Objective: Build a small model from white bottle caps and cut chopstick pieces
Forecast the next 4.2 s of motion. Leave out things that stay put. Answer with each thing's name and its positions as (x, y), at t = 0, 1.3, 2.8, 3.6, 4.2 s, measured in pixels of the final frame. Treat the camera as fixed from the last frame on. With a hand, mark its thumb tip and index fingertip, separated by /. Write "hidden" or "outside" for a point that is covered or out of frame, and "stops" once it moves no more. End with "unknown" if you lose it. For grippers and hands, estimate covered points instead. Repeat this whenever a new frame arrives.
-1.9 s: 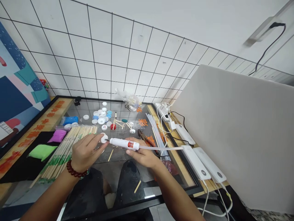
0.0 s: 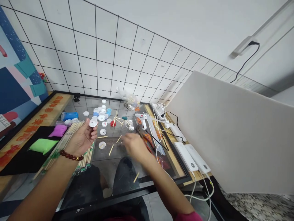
white bottle cap: (93, 123) (109, 133) (111, 133) (106, 131) (112, 134)
white bottle cap: (102, 145) (113, 135) (119, 133) (118, 139) (116, 137)
left hand: (90, 119)/(94, 125) (107, 130)/(111, 130) (110, 133)/(112, 129) (105, 132)/(106, 129) (110, 135)/(112, 132)
right hand: (126, 141)/(123, 138) (109, 139)/(112, 130) (122, 133)/(120, 130) (117, 142)/(117, 136) (112, 141)/(115, 133)

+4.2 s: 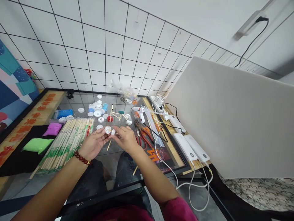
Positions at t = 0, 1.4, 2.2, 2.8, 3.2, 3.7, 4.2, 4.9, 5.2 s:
left hand: (106, 131)/(108, 127) (109, 133)/(109, 127) (110, 133)/(111, 125) (110, 135)/(111, 128) (110, 136)/(112, 130) (109, 132)/(110, 127) (109, 136)/(112, 129) (110, 132)/(111, 125) (113, 135)/(114, 129)
right hand: (109, 137)/(112, 128) (119, 134)/(115, 134) (118, 131)/(114, 132) (117, 135)/(114, 136) (116, 134)/(115, 135) (117, 133)/(113, 130) (114, 134)/(115, 139) (117, 133)/(116, 133) (116, 137)/(116, 139)

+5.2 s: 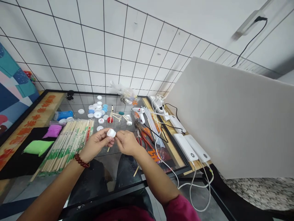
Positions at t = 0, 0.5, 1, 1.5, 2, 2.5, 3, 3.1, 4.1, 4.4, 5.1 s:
right hand: (116, 139)/(116, 141) (117, 138)/(118, 140) (116, 136)/(116, 139) (114, 138)/(115, 141) (115, 135)/(115, 137) (115, 136)/(114, 136) (114, 139)/(116, 144) (113, 139)/(116, 144) (111, 140)/(109, 131) stops

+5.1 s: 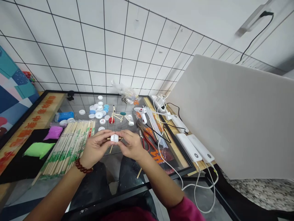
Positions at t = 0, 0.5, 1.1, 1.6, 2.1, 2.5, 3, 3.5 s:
white bottle cap: (113, 138) (113, 137) (112, 138) (111, 137) (109, 135) (112, 135) (112, 133) (108, 130)
white bottle cap: (116, 138) (116, 138) (116, 139) (114, 137) (112, 135) (115, 135) (115, 132) (111, 130)
cut chopstick piece: (115, 138) (115, 138) (115, 139) (113, 137) (111, 135) (114, 135) (114, 132) (110, 129)
left hand: (115, 142)/(115, 134) (116, 142)/(115, 134) (116, 142)/(114, 134) (115, 141)/(110, 127) (115, 139)/(112, 131) (115, 138)/(112, 131) (112, 135)/(110, 133) (107, 132)/(105, 131)
right hand: (116, 141)/(113, 134) (117, 141)/(113, 134) (118, 141)/(113, 135) (117, 140)/(114, 128) (119, 138)/(113, 130) (119, 134)/(116, 134) (117, 136)/(115, 129) (119, 132)/(117, 132)

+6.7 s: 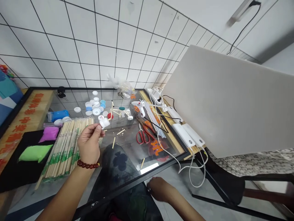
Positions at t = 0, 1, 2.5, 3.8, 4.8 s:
white bottle cap: (103, 124) (112, 129) (118, 132) (116, 137) (116, 139)
white bottle cap: (107, 122) (115, 128) (121, 131) (119, 137) (120, 140)
cut chopstick piece: (105, 123) (114, 129) (119, 132) (117, 138) (117, 140)
left hand: (101, 126)/(98, 126) (111, 130)/(109, 129) (116, 137)/(116, 132) (120, 141)/(118, 136) (122, 142)/(121, 135)
right hand: (143, 186)/(151, 190) (119, 132)/(117, 130) (119, 136)/(118, 130) (120, 141)/(116, 132) (120, 144)/(116, 135)

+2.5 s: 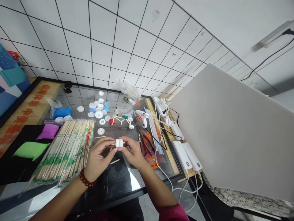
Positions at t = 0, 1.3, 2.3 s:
white bottle cap: (118, 143) (115, 149) (115, 151)
white bottle cap: (121, 143) (118, 149) (119, 152)
cut chopstick piece: (119, 143) (116, 149) (116, 151)
left hand: (116, 149)/(116, 144) (119, 153)/(118, 147) (120, 156)/(120, 146)
right hand: (118, 148)/(118, 140) (119, 153)/(116, 144) (118, 156)/(115, 147)

